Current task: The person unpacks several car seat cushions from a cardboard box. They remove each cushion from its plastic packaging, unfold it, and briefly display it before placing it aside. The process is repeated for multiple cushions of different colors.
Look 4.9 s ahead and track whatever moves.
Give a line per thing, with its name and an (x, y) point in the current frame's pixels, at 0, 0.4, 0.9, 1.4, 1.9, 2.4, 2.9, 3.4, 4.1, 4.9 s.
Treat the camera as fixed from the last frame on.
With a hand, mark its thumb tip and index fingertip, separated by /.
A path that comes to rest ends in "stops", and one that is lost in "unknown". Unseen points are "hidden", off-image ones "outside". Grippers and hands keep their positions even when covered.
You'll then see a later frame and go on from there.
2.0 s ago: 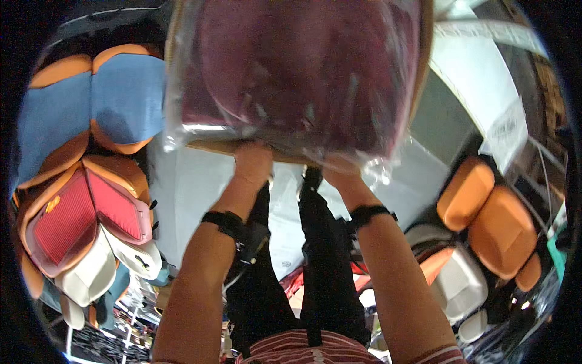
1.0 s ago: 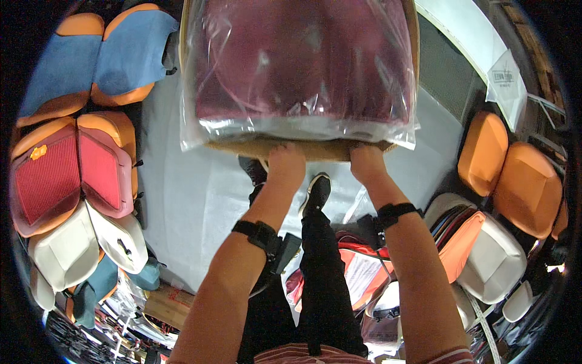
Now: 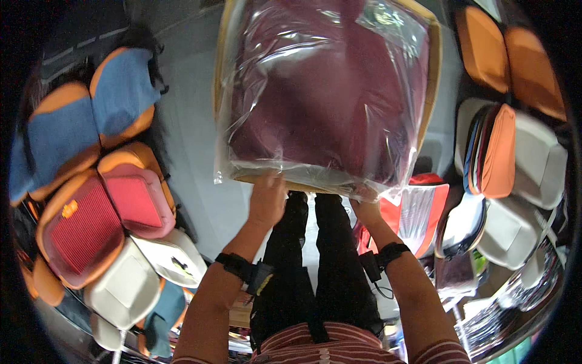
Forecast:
open cardboard box: (327, 96) (322, 84) stops
maroon cushion in clear bag: (326, 91) (340, 74) (363, 56) (357, 107) (376, 137) (360, 123) (333, 102) (358, 97) outside outside
black cushion in labeled bag: hidden hidden hidden hidden (347, 196) (347, 196) (347, 196) (347, 196) (341, 112) (389, 194)
left hand: (284, 192)/(281, 175) (306, 178)/(309, 149) (295, 63)/(283, 87) (241, 69)/(222, 98) (273, 213)/(315, 157) (265, 132)/(310, 81) (272, 43)/(286, 31) (284, 118)/(319, 56) outside outside
right hand: (351, 195)/(353, 185) (401, 145)/(394, 132) (305, 203)/(300, 201) (295, 167)/(300, 162) (267, 171)/(296, 152) (257, 164)/(305, 146) (240, 173)/(266, 152) (216, 61)/(241, 43) (268, 135)/(265, 146) (217, 76)/(252, 81)

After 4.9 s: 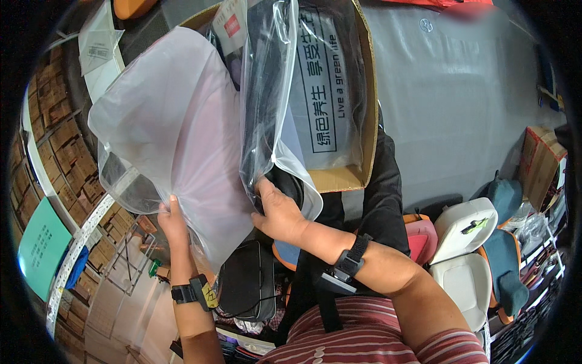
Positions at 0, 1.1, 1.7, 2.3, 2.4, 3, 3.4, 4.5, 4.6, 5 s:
maroon cushion in clear bag: (177, 141) (200, 128) (223, 115) (226, 115) (227, 115) (236, 100) (230, 95) (89, 350) stops
black cushion in labeled bag: (266, 105) (290, 107) (300, 114) (304, 117) (306, 117) (313, 103) (293, 93) hidden hidden hidden
left hand: (172, 196)/(176, 200) (254, 162)/(257, 114) (267, 159)/(266, 108) (271, 156)/(277, 108) (271, 157)/(279, 110) (284, 154)/(262, 113) (255, 161)/(233, 126) (358, 294)/(346, 248) outside/(293, 312) outside
right hand: (255, 216)/(259, 187) (256, 249)/(240, 232) (287, 236)/(285, 218) (323, 195)/(321, 176) (322, 195)/(318, 177) (328, 192)/(336, 189) (352, 135)/(365, 111) unknown

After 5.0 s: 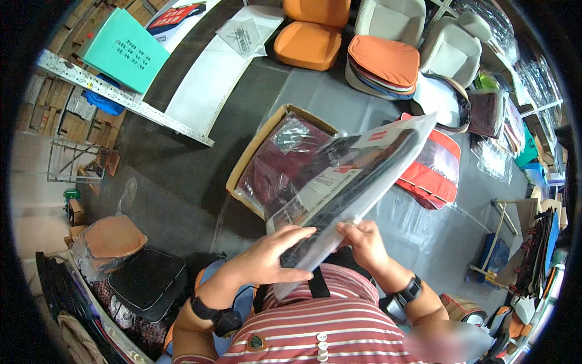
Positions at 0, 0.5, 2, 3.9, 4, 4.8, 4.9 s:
black cushion in labeled bag: (341, 187) (329, 189) (333, 184) (335, 211) (334, 211) (321, 213) (323, 213)
left hand: (311, 278)/(314, 229) (308, 240)/(302, 239) (288, 202)/(286, 211) (297, 225)/(293, 219) (297, 215)/(293, 208) (279, 201)/(275, 190) (284, 203)/(280, 192)
right hand: (342, 224)/(334, 235) (320, 219)/(321, 236) (351, 210)/(348, 214) (376, 235)/(369, 237) (378, 237)/(372, 238) (387, 250)/(382, 254) (387, 250)/(382, 254)

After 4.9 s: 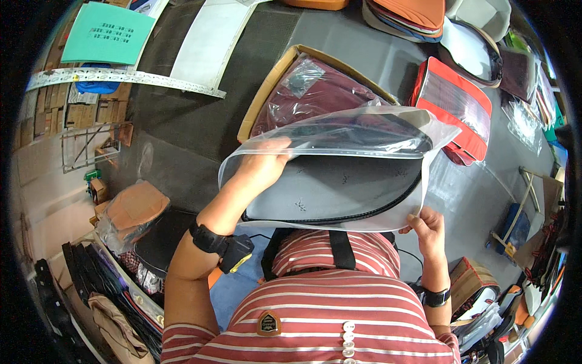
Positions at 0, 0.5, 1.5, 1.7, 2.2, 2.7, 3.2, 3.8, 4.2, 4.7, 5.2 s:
maroon cushion in clear bag: (312, 96) (312, 96) (312, 96) (312, 96) (312, 96) (312, 96) (363, 160) (363, 142) (330, 123) (335, 128) (349, 128)
black cushion in labeled bag: (336, 167) (336, 169) (356, 165) (354, 168) (310, 129) (318, 118) (325, 118) (335, 115) (326, 97) (330, 101) (330, 105)
left hand: (291, 155)/(286, 142) (298, 151)/(292, 127) (298, 202)/(301, 172) (286, 207)/(284, 190) (218, 157)/(226, 151) (313, 175)/(313, 175) (314, 178)/(312, 178) (304, 167)/(294, 159) (278, 142)/(273, 140) (276, 147)/(270, 142) (278, 149)/(272, 145)
right hand: (410, 216)/(404, 220) (408, 213)/(402, 217) (412, 208)/(406, 212) (409, 200)/(402, 202) (388, 111)/(384, 118) (362, 194)/(363, 190) (328, 207)/(331, 210) (283, 182)/(284, 176) (337, 180)/(347, 182) (336, 180)/(340, 180) (344, 165)/(344, 168)

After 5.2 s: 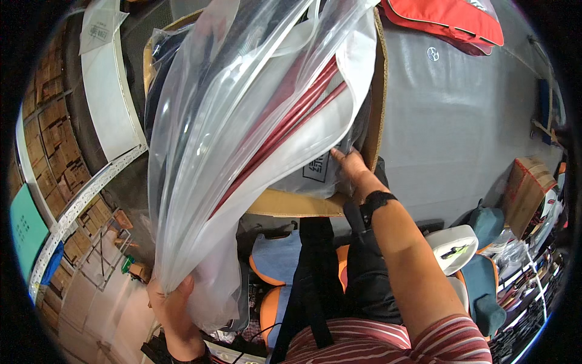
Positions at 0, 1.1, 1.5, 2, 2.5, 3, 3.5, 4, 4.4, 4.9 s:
maroon cushion in clear bag: (273, 146) (417, 78) stops
black cushion in labeled bag: (205, 118) (194, 87) stops
gray cushion in green-printed bag: (323, 159) hidden hidden hidden outside hidden outside outside outside outside
left hand: (186, 276)/(180, 262) (308, 335)/(311, 311) outside/(233, 363) (278, 294)/(262, 279) (233, 287)/(233, 284) (228, 278)/(229, 274) (168, 263)/(186, 268) (177, 255)/(190, 257) (263, 282)/(237, 264) (207, 247)/(191, 237)

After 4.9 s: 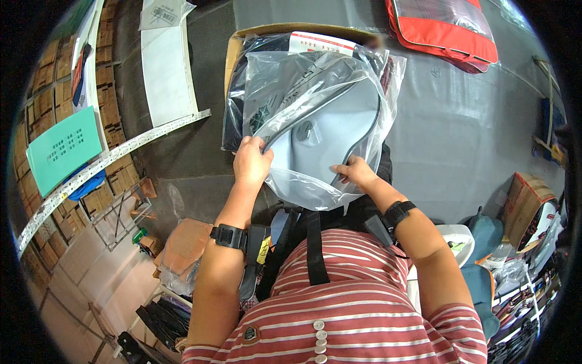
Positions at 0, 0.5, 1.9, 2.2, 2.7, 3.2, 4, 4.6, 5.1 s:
maroon cushion in clear bag: (395, 75) (395, 75) hidden hidden hidden (352, 152) (336, 148) (319, 143) (246, 147)
black cushion in labeled bag: (291, 64) (291, 64) hidden hidden hidden hidden hidden (291, 135) (212, 162)
gray cushion in green-printed bag: (316, 126) (315, 127) (283, 123) (303, 104) (312, 107) (313, 101) (326, 121) (273, 128) (192, 159)
left hand: (271, 151)/(261, 145) (328, 190)/(340, 158) (263, 164)/(260, 162) (289, 174)/(294, 181) (337, 180)/(336, 178) (296, 165)/(304, 164) (353, 191)/(355, 189) (257, 219)/(267, 204) (206, 231)/(206, 219)
right hand: (333, 168)/(338, 169) (394, 141)/(394, 139) (391, 19)/(376, 22) (396, 53)/(399, 55) (376, 77)/(386, 66) (380, 101)/(380, 114) (384, 115)/(389, 116) (300, 72)/(294, 66) (161, 83)/(184, 86)

